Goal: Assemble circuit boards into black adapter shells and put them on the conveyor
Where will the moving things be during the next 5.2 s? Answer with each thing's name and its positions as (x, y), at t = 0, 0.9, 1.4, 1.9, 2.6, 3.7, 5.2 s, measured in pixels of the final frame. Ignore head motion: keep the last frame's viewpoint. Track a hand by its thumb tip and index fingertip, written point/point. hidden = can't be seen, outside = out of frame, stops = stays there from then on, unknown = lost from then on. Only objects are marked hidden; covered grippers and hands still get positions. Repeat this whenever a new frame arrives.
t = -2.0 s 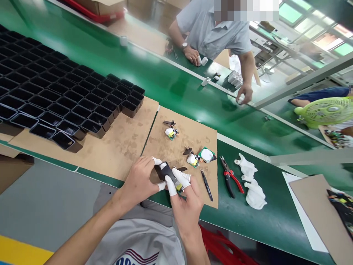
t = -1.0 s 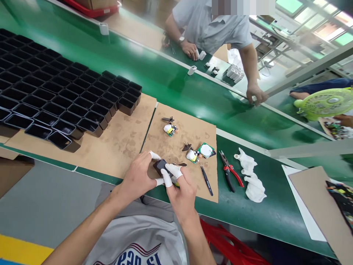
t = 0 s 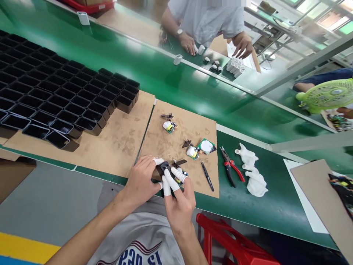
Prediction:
black assembled power adapter: (162, 170) (150, 169) (153, 169) (154, 166) (154, 165) (154, 167) (160, 160)
left hand: (154, 175)/(164, 163) (149, 172)/(151, 163) (153, 173)/(151, 162) (154, 170)/(152, 164) (149, 170)/(151, 158) (147, 175)/(153, 174) (144, 178)/(140, 161)
right hand: (169, 182)/(164, 171) (160, 183)/(154, 171) (162, 182)/(157, 173) (160, 174)/(157, 165) (157, 171)/(155, 163) (159, 181)/(157, 171) (162, 172)/(160, 163)

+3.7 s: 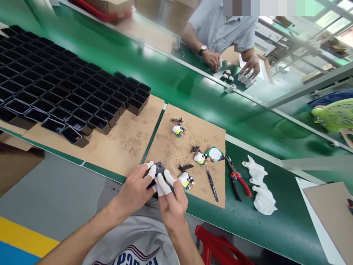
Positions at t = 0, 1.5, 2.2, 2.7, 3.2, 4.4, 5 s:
black assembled power adapter: (158, 172) (164, 165) hidden (249, 187) (226, 104) (208, 95) (213, 98)
left hand: (150, 178)/(156, 178) (147, 181)/(145, 164) (144, 176)/(143, 163) (145, 174)/(144, 162) (145, 177)/(147, 163) unknown
right hand: (162, 186)/(161, 175) (165, 177)/(165, 168) (205, 171)/(197, 166) (202, 158)/(210, 145) (216, 103)/(220, 99) (196, 99)/(198, 94) (200, 102)/(203, 97)

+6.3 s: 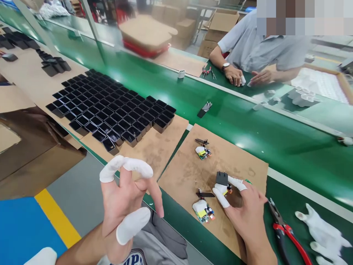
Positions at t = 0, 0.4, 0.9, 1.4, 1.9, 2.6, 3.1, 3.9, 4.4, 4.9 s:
circuit board with black plug cap: (223, 188) (222, 188) (220, 187) (221, 187) (220, 187) (221, 187) (238, 187) (268, 211) (252, 215) (241, 208)
black hollow adapter shell: (110, 146) (110, 146) (110, 146) (110, 146) (110, 146) (110, 146) (109, 148) (233, 194) (231, 198) (224, 198)
left hand: (149, 208)/(125, 162) (154, 206)/(133, 164) (155, 199)/(141, 169) (152, 201)/(133, 171) (152, 199)/(134, 172) (144, 187)/(126, 165) (114, 155)/(111, 154) (222, 205)/(234, 184) (218, 204)/(234, 188) (211, 205)/(235, 191)
right hand: (219, 189)/(225, 179) (218, 189)/(223, 179) (216, 188)/(222, 178) (217, 188)/(223, 178) (216, 187)/(221, 178) (219, 189)/(223, 178) (229, 195)/(235, 185) (262, 230)/(271, 200) (240, 236)/(267, 213) (227, 223)/(250, 201)

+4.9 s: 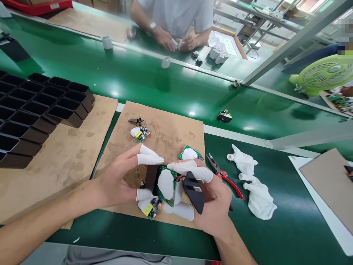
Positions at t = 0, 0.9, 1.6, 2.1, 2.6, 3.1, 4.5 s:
circuit board with black plug cap: (168, 185) (162, 179) (160, 176) (144, 206) hidden (141, 162) (141, 152)
black hollow adapter shell: (154, 179) (154, 180) (150, 179) (121, 237) hidden (135, 154) (132, 155)
left hand: (152, 189)/(165, 163) (162, 200)/(164, 164) (156, 184)/(159, 162) (139, 221)/(143, 195) unknown
right hand: (159, 211)/(175, 172) (152, 199)/(161, 163) (149, 186)/(162, 162) (157, 215)/(161, 196) unknown

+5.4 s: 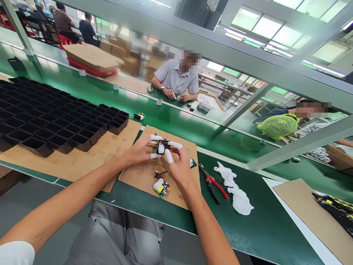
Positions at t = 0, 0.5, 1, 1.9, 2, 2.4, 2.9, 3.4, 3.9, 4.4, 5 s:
circuit board with black plug cap: (162, 148) (162, 148) (163, 143) (165, 146) (167, 145) (172, 146) (180, 150) (181, 152) (171, 154) (167, 155) (166, 156)
black hollow adapter shell: (158, 148) (158, 148) (158, 145) (158, 148) (159, 147) (161, 145) (165, 153) (165, 158) (163, 158) stops
left hand: (160, 155)/(163, 140) (161, 156)/(163, 141) (163, 152)/(161, 137) (155, 151)/(165, 144) (154, 149)/(164, 144) (161, 151)/(166, 142) (169, 160)/(168, 149) (163, 169)/(166, 151) stops
right hand: (167, 150)/(166, 143) (167, 150)/(166, 143) (166, 152)/(166, 147) (160, 155)/(161, 155) (161, 153)/(161, 154) (168, 150)/(167, 153) (175, 154)/(175, 145) (181, 159)/(182, 145) (170, 163)/(172, 146) (164, 166)/(168, 148) (163, 167)/(166, 149)

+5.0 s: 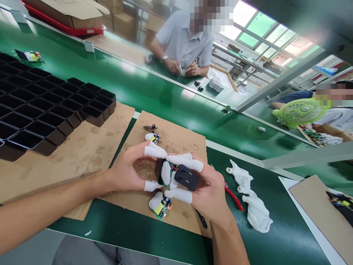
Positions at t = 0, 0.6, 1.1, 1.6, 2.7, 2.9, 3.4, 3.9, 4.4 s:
circuit board with black plug cap: (168, 174) (183, 176) (170, 176) (168, 175) (166, 173) (165, 172) stops
right hand: (161, 193)/(168, 161) (176, 199)/(187, 159) (164, 193)/(173, 161) (161, 193)/(169, 161) (159, 193)/(166, 160) (157, 191)/(163, 161) (154, 188)/(163, 159) (157, 181)/(162, 161) (162, 173)/(163, 154)

